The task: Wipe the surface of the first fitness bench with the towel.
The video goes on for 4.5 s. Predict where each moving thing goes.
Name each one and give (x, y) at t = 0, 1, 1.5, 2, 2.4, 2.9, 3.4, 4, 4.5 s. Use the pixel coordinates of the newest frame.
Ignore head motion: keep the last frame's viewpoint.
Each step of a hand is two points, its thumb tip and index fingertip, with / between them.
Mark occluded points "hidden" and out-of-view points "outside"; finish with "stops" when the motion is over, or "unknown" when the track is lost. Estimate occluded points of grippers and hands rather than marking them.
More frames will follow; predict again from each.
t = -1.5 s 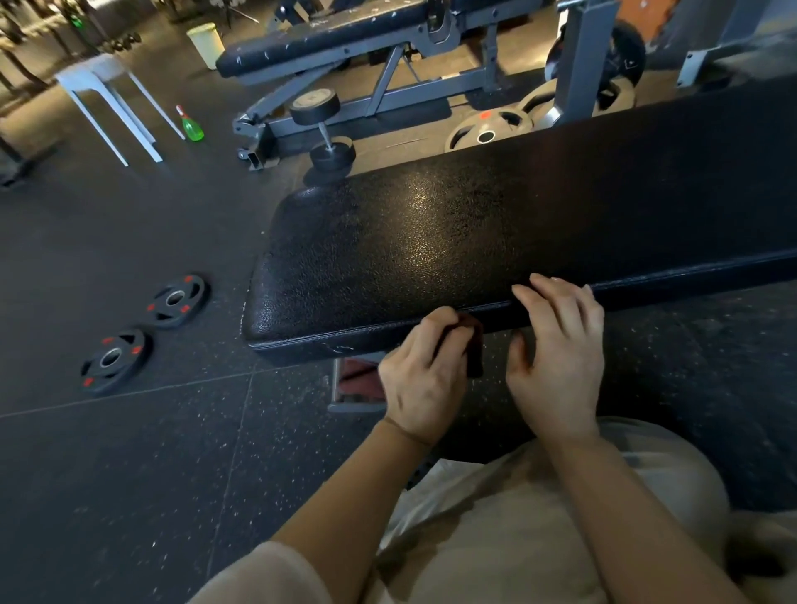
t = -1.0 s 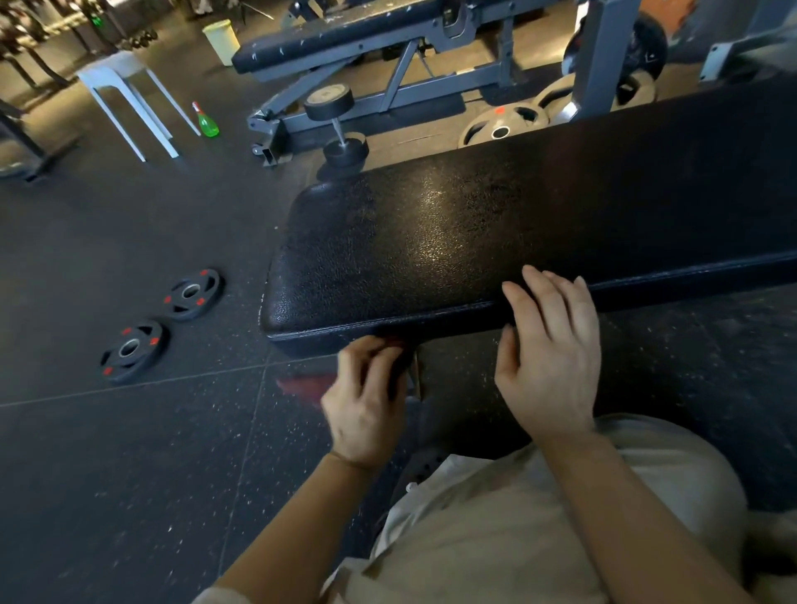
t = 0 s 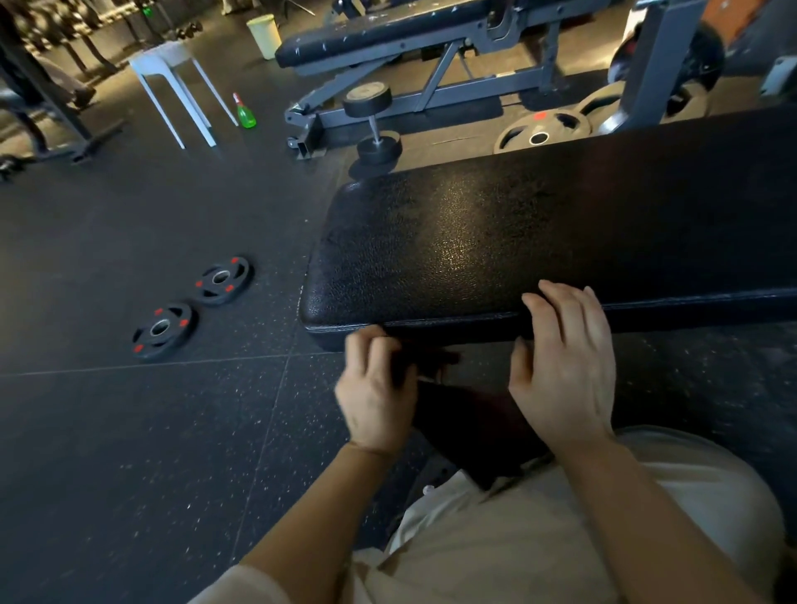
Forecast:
dark red towel: (446, 399) (362, 363) (378, 372) (373, 365) (406, 367) (371, 362) (468, 362) (589, 343) (343, 272)
left hand: (410, 362)/(400, 346) (355, 355)/(344, 343) (341, 353)/(328, 343) (366, 347)/(348, 340) (412, 345)/(391, 337) (378, 347)/(362, 335) (471, 349)/(461, 330) (598, 338)/(583, 307) (350, 270)/(315, 249)
right hand: (535, 337)/(536, 297) (478, 346)/(486, 301) (473, 344)/(481, 298) (470, 341)/(477, 296) (467, 341)/(474, 295) (466, 346)/(473, 297) (573, 336)/(579, 295) (633, 336)/(634, 303) (503, 286)/(495, 265)

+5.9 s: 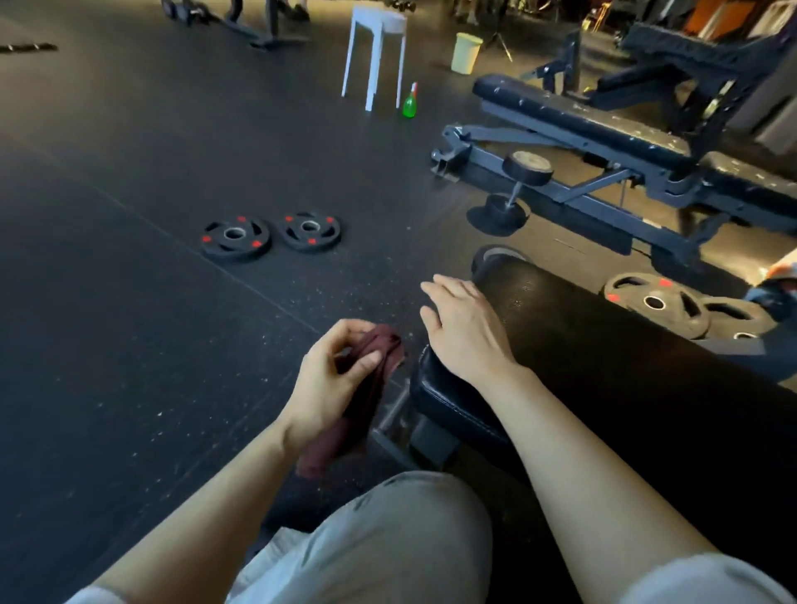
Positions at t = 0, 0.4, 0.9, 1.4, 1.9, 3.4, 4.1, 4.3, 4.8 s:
dark red towel: (361, 392) (384, 396) (393, 367) (415, 334) (419, 327) (437, 312) (458, 281) stops
left hand: (378, 357)/(378, 332) (404, 362)/(403, 348) (421, 339)/(422, 325) (430, 334)/(427, 323) (431, 332)/(429, 320) (439, 314)/(444, 300) (465, 282)/(462, 276) stops
right hand: (425, 304)/(426, 276) (444, 294)/(456, 288) (476, 303)/(493, 285) (472, 306)/(489, 286) (473, 310)/(489, 289) (479, 276)/(492, 259) stops

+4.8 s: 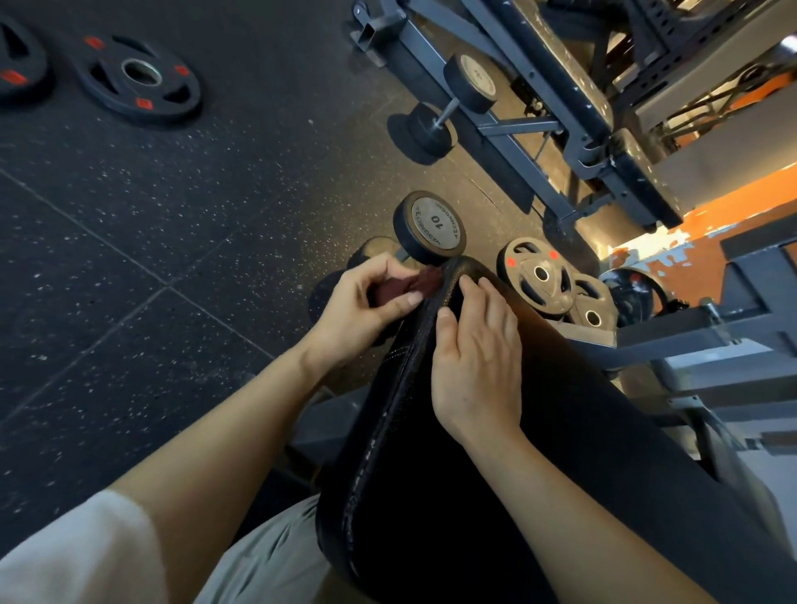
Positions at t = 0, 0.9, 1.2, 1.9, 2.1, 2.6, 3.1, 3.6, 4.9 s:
dark red towel: (407, 288) (412, 232) (416, 270) (412, 273) (402, 241) (411, 270) (390, 318) (368, 363) (529, 326)
left hand: (420, 299)/(417, 289) (405, 228)/(410, 202) (422, 280)/(435, 236) (426, 276)/(427, 263) (406, 243)/(406, 216) (402, 293)/(424, 276) (393, 344)/(405, 311) (369, 359)/(389, 353) (460, 319)/(446, 278)
right hand: (446, 309)/(462, 271) (446, 306)/(462, 271) (446, 307)/(461, 271) (446, 308)/(460, 271) (445, 307)/(460, 271) (446, 308)/(461, 271) (448, 307)/(464, 273) (504, 322)/(496, 292) (531, 367)/(526, 321)

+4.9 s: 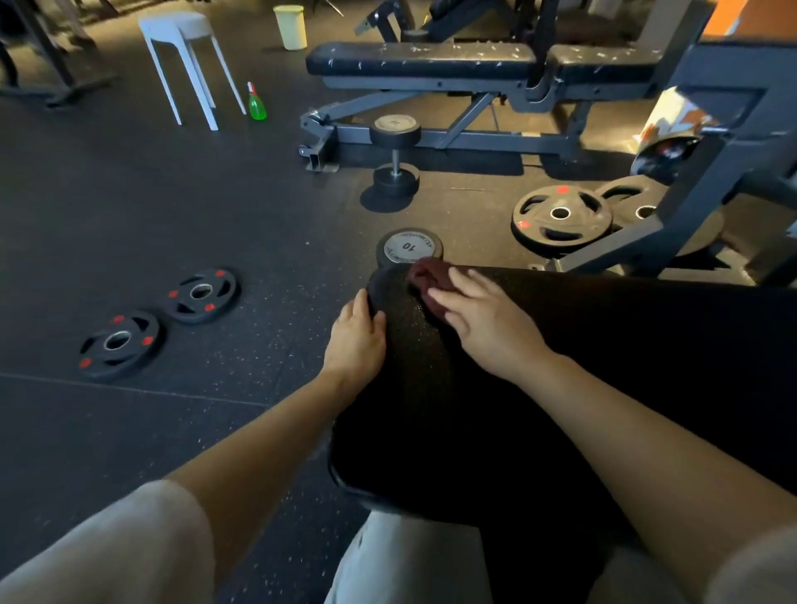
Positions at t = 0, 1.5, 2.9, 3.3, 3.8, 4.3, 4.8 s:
dark red towel: (430, 283) (177, 58) (559, 34) (609, 154) (701, 273) (713, 288) (685, 290)
left hand: (378, 310)/(365, 290) (177, 55)/(185, 39) (581, 31)/(608, 20) (645, 154)/(649, 149) (734, 270)/(750, 271) (746, 281)/(757, 292) (718, 289)/(723, 285)
right hand: (449, 308)/(429, 280) (205, 26)/(245, 41) (549, 108)/(535, 123) (580, 219)/(584, 229) (731, 279)/(786, 310) (743, 286)/outside (744, 293)/outside

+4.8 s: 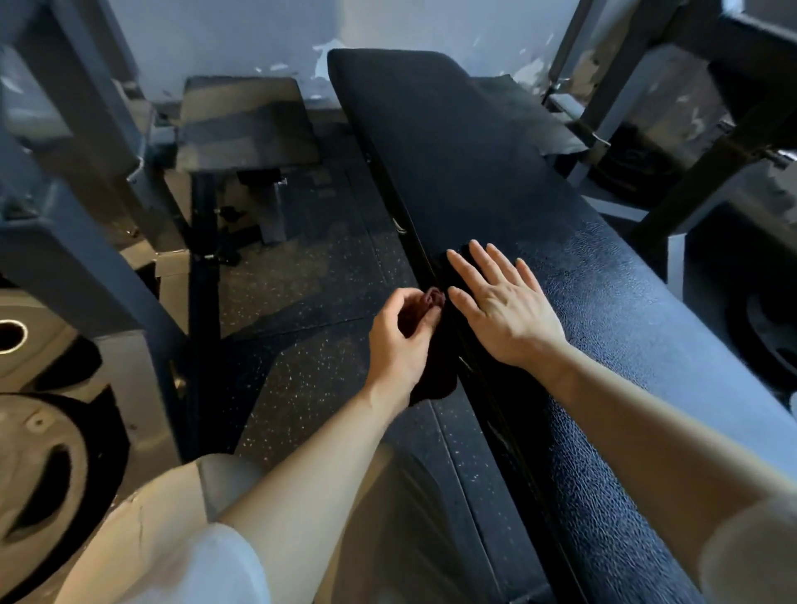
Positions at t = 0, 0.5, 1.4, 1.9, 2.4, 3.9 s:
dark red towel: (430, 336) (424, 337) (424, 324) (416, 349) (428, 336) (417, 331)
left hand: (436, 307)/(432, 301) (423, 289)/(425, 286) (424, 293)/(422, 287) (429, 310)/(427, 302) (441, 317)/(434, 295) (429, 293)/(416, 287)

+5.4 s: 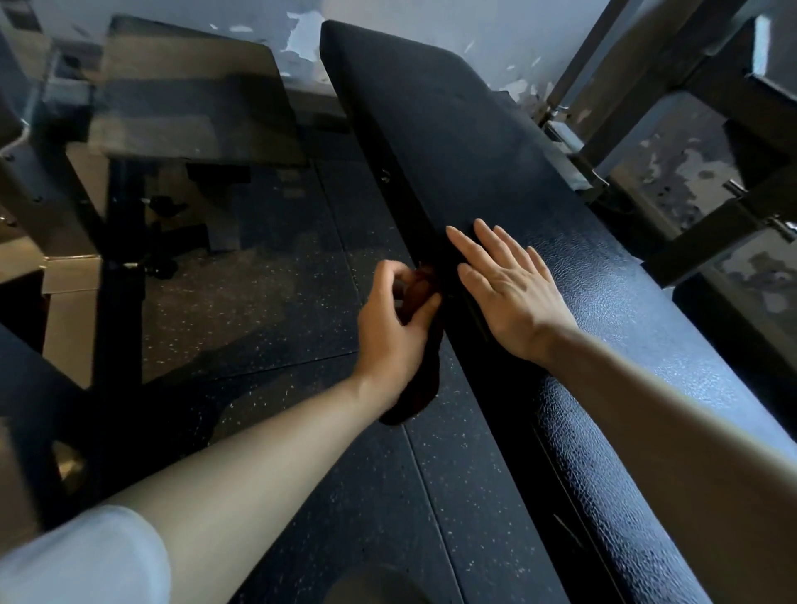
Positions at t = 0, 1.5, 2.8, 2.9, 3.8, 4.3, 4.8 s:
dark red towel: (421, 330) (437, 318) (409, 271) (398, 293) (375, 198) (362, 175) (372, 188)
left hand: (437, 295)/(421, 281) (449, 304)/(438, 280) (418, 267)/(407, 240) (397, 285)/(385, 266) (387, 191)/(379, 164) (374, 161)/(365, 143) (388, 192)/(382, 169)
right hand: (462, 266)/(448, 223) (464, 264)/(449, 222) (467, 259)/(451, 218) (466, 262)/(451, 220) (402, 158)/(394, 127) (400, 149)/(388, 118) (398, 141)/(386, 111)

